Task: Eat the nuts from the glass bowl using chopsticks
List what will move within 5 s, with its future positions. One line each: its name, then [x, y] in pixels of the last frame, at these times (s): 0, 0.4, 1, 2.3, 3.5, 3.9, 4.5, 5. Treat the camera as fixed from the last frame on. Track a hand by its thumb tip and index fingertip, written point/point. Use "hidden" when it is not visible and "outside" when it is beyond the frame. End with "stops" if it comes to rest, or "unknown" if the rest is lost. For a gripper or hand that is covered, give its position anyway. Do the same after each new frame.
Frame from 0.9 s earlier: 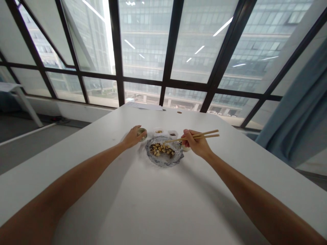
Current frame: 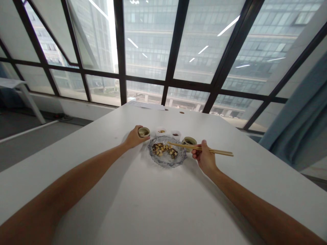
wooden chopsticks: [199, 148] [201, 151] [169, 131] [184, 137] [210, 134] [206, 133] [195, 140] [195, 141]
left hand: [149, 137]/[143, 128] [149, 140]/[145, 128] [150, 140]/[146, 128] [150, 138]/[145, 127] [176, 138]/[178, 125] [176, 137]/[176, 125] [147, 129]/[145, 125] [147, 132]/[142, 127]
right hand: [204, 139]/[196, 147] [203, 142]/[194, 149] [162, 125]/[163, 134] [177, 131]/[175, 140] [206, 124]/[199, 133] [199, 126]/[195, 134] [186, 133]/[186, 143] [186, 134]/[185, 145]

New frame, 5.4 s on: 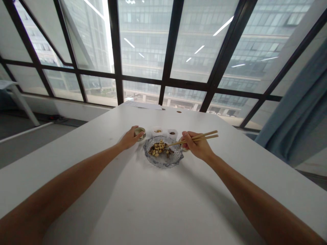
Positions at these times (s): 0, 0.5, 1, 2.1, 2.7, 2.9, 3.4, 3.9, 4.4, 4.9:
wooden chopsticks: [192, 140] [188, 143] [190, 144] [189, 142] [194, 138] [192, 140] [187, 150] [198, 133] [223, 125] [225, 125]
ceramic cup with dark contents: [184, 146] [184, 146] [184, 146] [184, 146] [184, 146] [184, 146] [184, 146] [184, 146] [184, 146] [191, 144]
left hand: [143, 132]/[138, 127] [143, 132]/[138, 127] [143, 132]/[139, 127] [143, 132]/[139, 127] [143, 132]/[139, 127] [143, 132]/[139, 127] [143, 132]/[139, 127] [144, 133]/[139, 128] [188, 144]/[184, 131] [190, 151]/[185, 138]
right hand: [182, 133]/[182, 144] [176, 138]/[183, 149] [175, 139]/[184, 149] [178, 136]/[184, 148] [184, 130]/[186, 142] [180, 135]/[185, 145] [173, 145]/[182, 153] [193, 122]/[190, 135] [214, 115]/[210, 128] [212, 116]/[210, 130]

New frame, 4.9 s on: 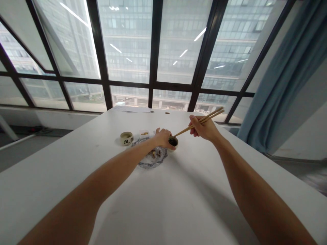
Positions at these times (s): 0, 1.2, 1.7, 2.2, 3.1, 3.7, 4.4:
wooden chopsticks: [199, 122] [173, 138] [170, 143] [168, 144] [166, 146] [165, 150] [163, 150]
left hand: [176, 150]/[171, 138] [128, 134]/[125, 129] [131, 140]/[128, 133] stops
right hand: [187, 116]/[189, 128] [161, 135]/[163, 143] [157, 139]/[160, 148] [157, 139]/[158, 148] [155, 143]/[158, 151] [152, 148]/[157, 154] [152, 148]/[155, 153]

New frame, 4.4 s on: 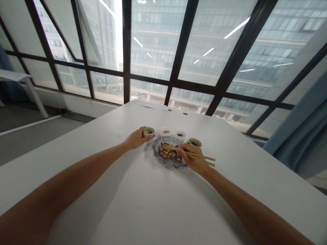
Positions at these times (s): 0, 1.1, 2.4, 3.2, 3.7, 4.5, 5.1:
wooden chopsticks: [188, 153] [193, 151] [234, 132] [226, 136] [230, 134] [202, 145] [197, 150]
left hand: [153, 136]/[148, 129] [152, 136]/[148, 129] [190, 145]/[186, 132] [195, 151]/[191, 140] [180, 133]/[180, 126] [148, 130]/[148, 128] [149, 130]/[148, 128]
right hand: [177, 148]/[178, 154] [181, 144]/[182, 154] [228, 120]/[221, 132] [215, 131]/[214, 139] [217, 125]/[211, 138] [188, 141]/[191, 149] [183, 146]/[192, 155]

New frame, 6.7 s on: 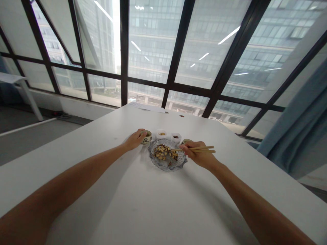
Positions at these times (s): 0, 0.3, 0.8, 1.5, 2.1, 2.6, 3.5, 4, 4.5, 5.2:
wooden chopsticks: [193, 149] [193, 150] [193, 150] [202, 141] [217, 136] [224, 135] [215, 138] [207, 140] [197, 155] [197, 156]
ceramic cup with dark contents: [187, 142] [187, 142] [187, 142] [187, 142] [187, 142] [192, 147] [188, 146] stops
left hand: [146, 132]/[146, 131] [146, 132]/[145, 131] [146, 132]/[146, 131] [150, 142]/[146, 130] [170, 137]/[165, 126] [188, 155]/[187, 140] [170, 133]/[169, 129] [147, 138]/[141, 129] [147, 141]/[141, 133] [148, 144]/[142, 135]
right hand: [180, 145]/[187, 155] [179, 147]/[185, 156] [180, 147]/[185, 156] [193, 134]/[190, 143] [204, 129]/[205, 139] [208, 129]/[212, 140] [201, 131]/[198, 143] [196, 133]/[193, 144] [201, 145]/[192, 153] [203, 147]/[193, 154]

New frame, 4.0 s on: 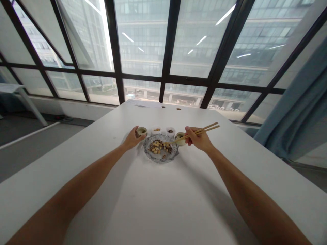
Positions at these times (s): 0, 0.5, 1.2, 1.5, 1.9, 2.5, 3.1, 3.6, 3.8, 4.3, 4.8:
wooden chopsticks: [196, 133] [189, 147] [190, 147] [191, 148] [187, 153] [190, 149] [193, 143] [183, 134] [179, 131] [184, 138] [192, 147]
ceramic cup with black characters: [142, 133] [140, 136] [141, 135] [139, 135] [139, 136] [138, 136] [141, 139] [141, 139] [141, 139] [141, 139] [139, 135]
left hand: [145, 135]/[139, 126] [144, 138]/[139, 130] [145, 140]/[140, 132] [144, 141]/[139, 131] [143, 141]/[138, 130] [143, 138]/[136, 130] [157, 133]/[154, 123] [157, 134]/[160, 121] [159, 134]/[160, 121] [157, 132]/[154, 123] [143, 137]/[136, 128]
right hand: [186, 127]/[185, 137] [192, 138]/[185, 146] [194, 139]/[187, 146] [193, 141]/[186, 147] [184, 147]/[178, 152] [191, 141]/[184, 147] [195, 134]/[186, 140] [179, 126]/[174, 132] [173, 125]/[172, 132] [178, 130]/[177, 140] [192, 139]/[185, 145]

